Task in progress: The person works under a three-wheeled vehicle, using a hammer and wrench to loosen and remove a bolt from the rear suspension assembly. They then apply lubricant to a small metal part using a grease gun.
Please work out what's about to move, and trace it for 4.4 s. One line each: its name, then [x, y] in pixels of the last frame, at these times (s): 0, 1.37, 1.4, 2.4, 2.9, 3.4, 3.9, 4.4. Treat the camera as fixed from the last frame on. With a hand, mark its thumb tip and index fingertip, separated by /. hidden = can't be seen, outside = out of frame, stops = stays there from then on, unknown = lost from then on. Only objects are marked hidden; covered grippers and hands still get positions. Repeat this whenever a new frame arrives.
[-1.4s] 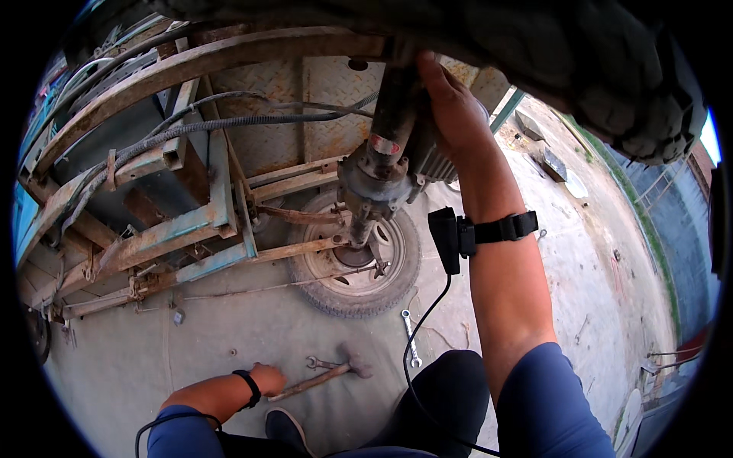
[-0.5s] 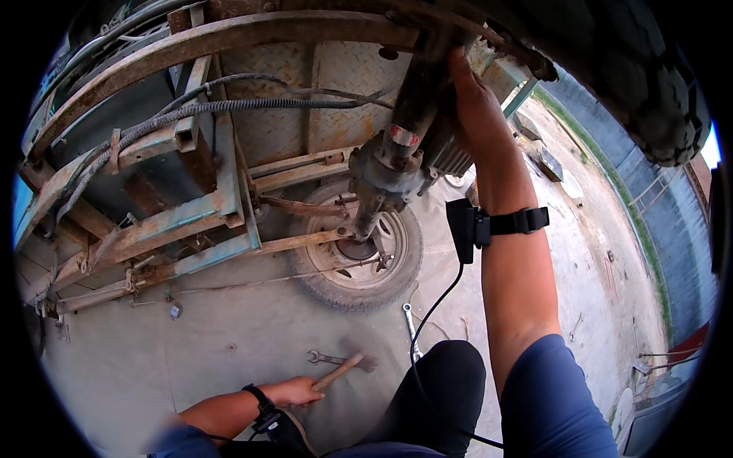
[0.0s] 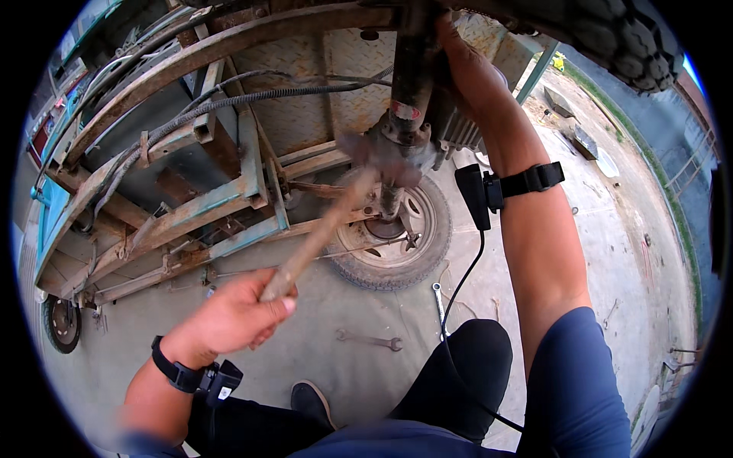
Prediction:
wooden-handled hammer: [326, 223] [289, 128] [281, 130] [281, 171] [260, 119] [270, 155] [269, 148] [280, 140]
left hand: [296, 304]/[292, 302] [272, 231]/[270, 228] [266, 225]/[264, 221] [253, 244]/[242, 235] [230, 199]/[220, 178] [231, 218]/[223, 193] [242, 217]/[234, 189] [249, 211]/[231, 182]
right hand: [436, 22]/[419, 36] [429, 43]/[415, 42] [426, 42]/[412, 40] [435, 29]/[425, 36] [431, 29]/[421, 37] [429, 27]/[420, 36] [430, 27]/[419, 36] [431, 41]/[419, 51]

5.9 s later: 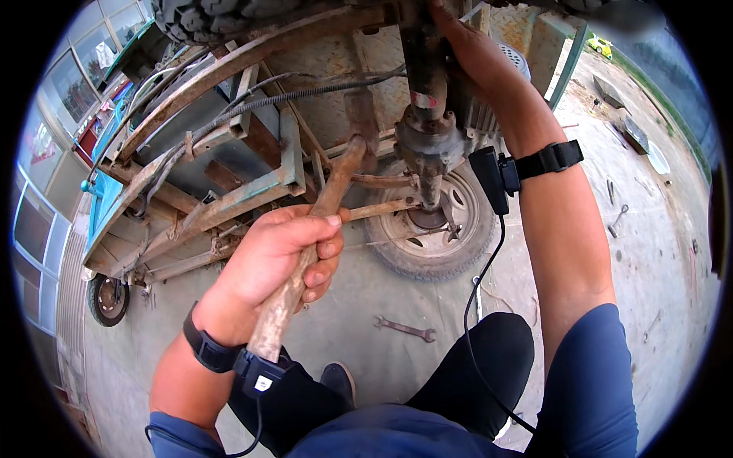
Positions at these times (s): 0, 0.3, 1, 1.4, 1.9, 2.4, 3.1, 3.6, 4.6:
wooden-handled hammer: [332, 195] [329, 191] [319, 183] [312, 165] [320, 178] [320, 143] [320, 192] [332, 280] [258, 90]
left hand: [337, 218]/[350, 220] [331, 216]/[343, 220] [303, 204]/[328, 209] [297, 171]/[324, 179] [313, 198]/[334, 202] [294, 151]/[327, 160] [331, 260]/[326, 237] [310, 298]/[303, 288] [241, 141]/[235, 122]
right hand: [437, 25]/[427, 32] [434, 4]/[419, 26] [438, 1]/[414, 29] outside/[413, 22] [430, 3]/[416, 34] [434, 2]/[417, 29] [437, 0]/[420, 32] [439, 1]/[422, 32] [438, 8]/[418, 17]

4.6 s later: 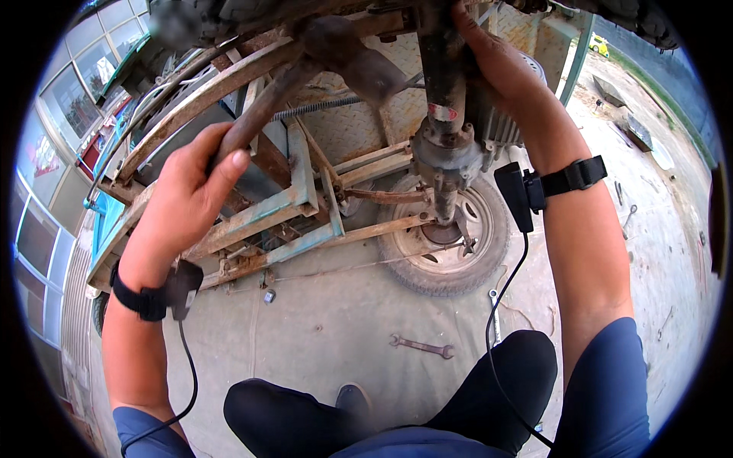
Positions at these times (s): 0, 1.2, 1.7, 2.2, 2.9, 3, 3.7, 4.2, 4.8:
wooden-handled hammer: [275, 97] [328, 276] [294, 341] [315, 345] [315, 345] [315, 345] hidden hidden hidden
left hand: [251, 158]/[242, 137] [301, 296]/[293, 282] [284, 332]/[281, 322] [369, 33]/[359, 8] [375, 20]/outside [374, 20]/outside [365, 41]/[394, 30] [375, 39]/[396, 38] [368, 37]/[387, 38]
right hand: [456, 12]/[433, 22] [459, 9]/[438, 35] [457, 1]/[434, 30] [446, 9]/[428, 29] stops

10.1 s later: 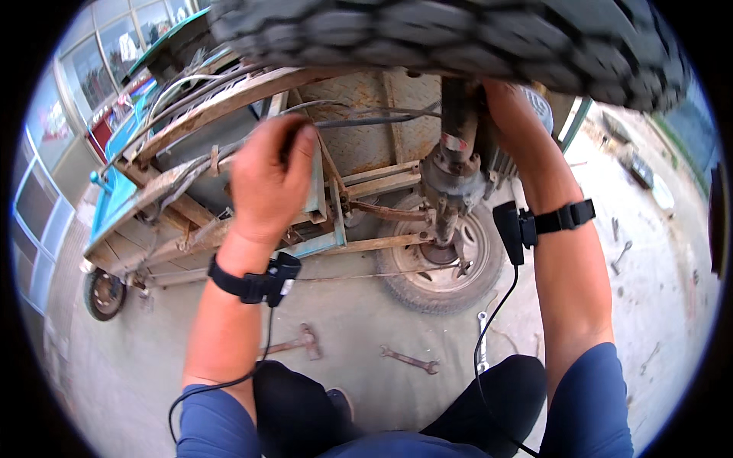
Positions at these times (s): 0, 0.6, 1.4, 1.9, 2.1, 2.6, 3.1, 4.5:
left hand: [313, 131]/[310, 121] [267, 95]/[259, 75] [211, 181]/[212, 166] [240, 454]/[260, 411] outside unknown
right hand: [477, 58]/[461, 64] [505, 59]/[489, 60] [553, 200]/[542, 206] unknown

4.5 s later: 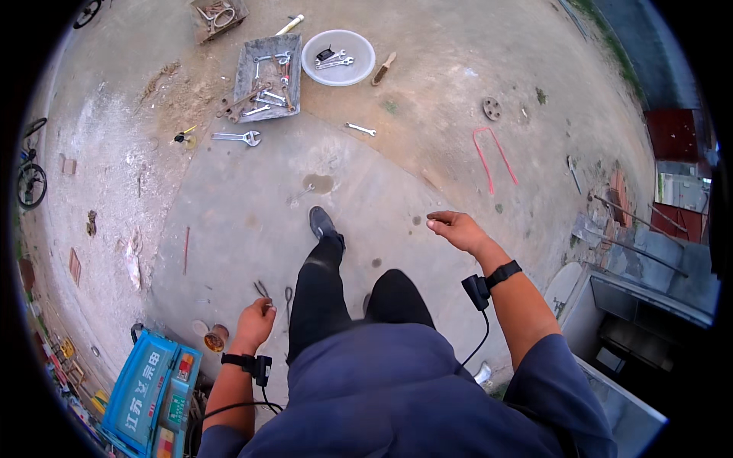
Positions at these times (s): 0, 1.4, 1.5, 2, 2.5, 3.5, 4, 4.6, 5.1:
small silver open-end wrench: [361, 128] [353, 131] [349, 133] [316, 187] [328, 286] [282, 422] [279, 452] [260, 457] [255, 457]
left hand: [272, 309]/[268, 302] [292, 279]/[291, 282] [291, 268]/[292, 272] [291, 213]/[311, 214] [303, 309]/[307, 298] [359, 425]/[360, 419] [371, 439]/[372, 433] outside outside
right hand: [429, 224]/[431, 218] [355, 135]/[357, 133] [349, 136]/[352, 136] [329, 192]/[318, 192] [350, 277]/[339, 280] [277, 422]/[283, 416] [273, 451]/[276, 447] [259, 457]/[260, 454] [256, 457]/[258, 456]

